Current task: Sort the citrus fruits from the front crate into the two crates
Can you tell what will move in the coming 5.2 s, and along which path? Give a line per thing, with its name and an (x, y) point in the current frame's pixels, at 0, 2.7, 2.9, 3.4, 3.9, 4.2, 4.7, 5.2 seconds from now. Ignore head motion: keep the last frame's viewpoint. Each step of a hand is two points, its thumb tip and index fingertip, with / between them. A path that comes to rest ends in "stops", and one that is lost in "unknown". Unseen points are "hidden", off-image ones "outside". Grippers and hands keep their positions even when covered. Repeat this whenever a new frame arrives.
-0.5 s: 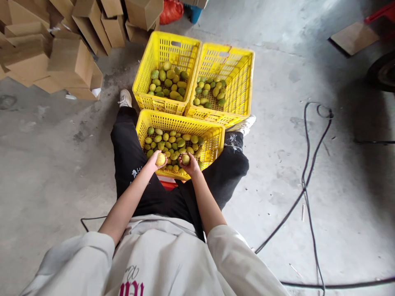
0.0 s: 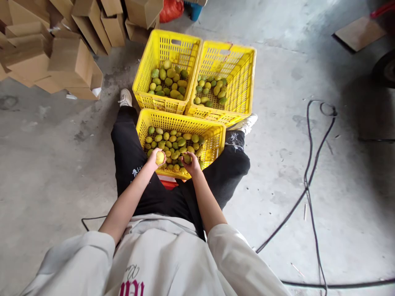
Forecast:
yellow lemon: (160, 158) (166, 162) (164, 163) (156, 167) (156, 165) (156, 164) (153, 163) (152, 162)
yellow-green lemon: (187, 159) (179, 159) (181, 162) (182, 158) (189, 154) (185, 154) stops
left hand: (163, 150)/(163, 150) (171, 153)/(168, 155) (168, 154)/(163, 156) (161, 160)/(158, 162) unknown
right hand: (186, 152)/(187, 153) (178, 152)/(179, 153) (180, 154)/(181, 155) (183, 150)/(183, 152) (190, 146)/(191, 149) (186, 149)/(186, 150) (181, 144)/(183, 147) (183, 147)/(182, 149)

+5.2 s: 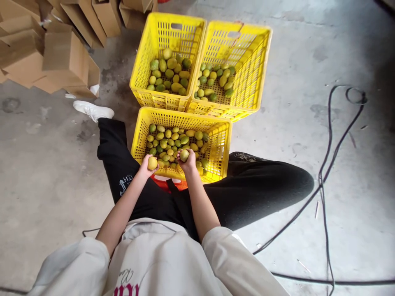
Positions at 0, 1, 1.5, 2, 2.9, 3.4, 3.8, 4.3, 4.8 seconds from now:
yellow lemon: (152, 164) (155, 164) (157, 163) (161, 162) (165, 159) (163, 160) (169, 160) (164, 162) (160, 161)
left hand: (152, 155)/(153, 156) (157, 155)/(154, 157) (160, 155)/(159, 156) (160, 153)/(164, 154) (162, 153)/(167, 151) (168, 152)/(165, 153) (166, 152)/(171, 153) (168, 154)/(164, 155) (158, 153)/(161, 153)

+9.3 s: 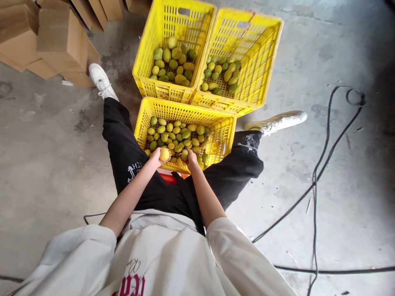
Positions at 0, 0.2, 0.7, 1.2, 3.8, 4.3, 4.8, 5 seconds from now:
green lemon: hidden hidden hidden hidden (188, 137) (189, 137) (189, 144) (188, 148)
left hand: (163, 148)/(167, 145) (165, 144)/(166, 146) (162, 145)/(168, 145) (164, 144)/(164, 145) (164, 162)/(166, 158) (165, 160)/(165, 158) (166, 159)/(165, 158) (169, 159)/(168, 155)
right hand: (187, 149)/(183, 151) (185, 146)/(184, 149) (188, 145)/(185, 147) (189, 142)/(185, 145) (188, 139)/(189, 138) (184, 138)/(193, 135) unknown

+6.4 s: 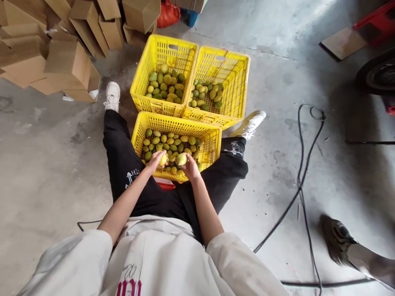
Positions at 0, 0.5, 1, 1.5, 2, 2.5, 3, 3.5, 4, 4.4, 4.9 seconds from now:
yellow lemon: (162, 160) (161, 159) (158, 160) stops
green lemon: (181, 160) (184, 160) (182, 161) (187, 163) (186, 164) (187, 167) (192, 165) (188, 167) (191, 165) (185, 165) (186, 166)
left hand: (169, 148)/(166, 155) (164, 151)/(164, 154) (159, 150)/(162, 154) (161, 151)/(157, 153) (157, 151)/(156, 154) (159, 153)/(159, 155) (161, 152)/(156, 154) (160, 154)/(159, 154) (160, 151)/(158, 152) (163, 153)/(156, 154) (162, 153)/(160, 154)
right hand: (184, 152)/(185, 154) (184, 151)/(182, 156) (180, 153)/(183, 156) (187, 154)/(188, 157) (189, 156)/(187, 158) (189, 157)/(187, 160) (195, 158)/(195, 160) (188, 160)/(188, 161) (193, 156)/(191, 159) (185, 157)/(186, 159) (185, 154)/(186, 160)

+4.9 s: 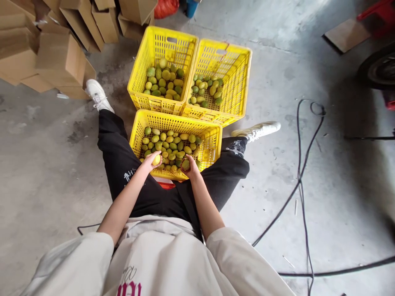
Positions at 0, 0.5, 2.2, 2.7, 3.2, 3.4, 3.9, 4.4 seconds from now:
left hand: (161, 152)/(160, 153) (158, 150)/(159, 151) (163, 151)/(159, 152) (157, 151)/(157, 152) (157, 151)/(156, 152) (153, 154)/(156, 152) (160, 152)/(158, 152) (158, 154)/(159, 152)
right hand: (185, 153)/(185, 159) (193, 155)/(192, 158) (185, 155)/(186, 157) (189, 158)/(190, 159) (188, 156)/(185, 157) (189, 158)/(189, 159) (187, 158)/(187, 159) (191, 159)/(191, 158)

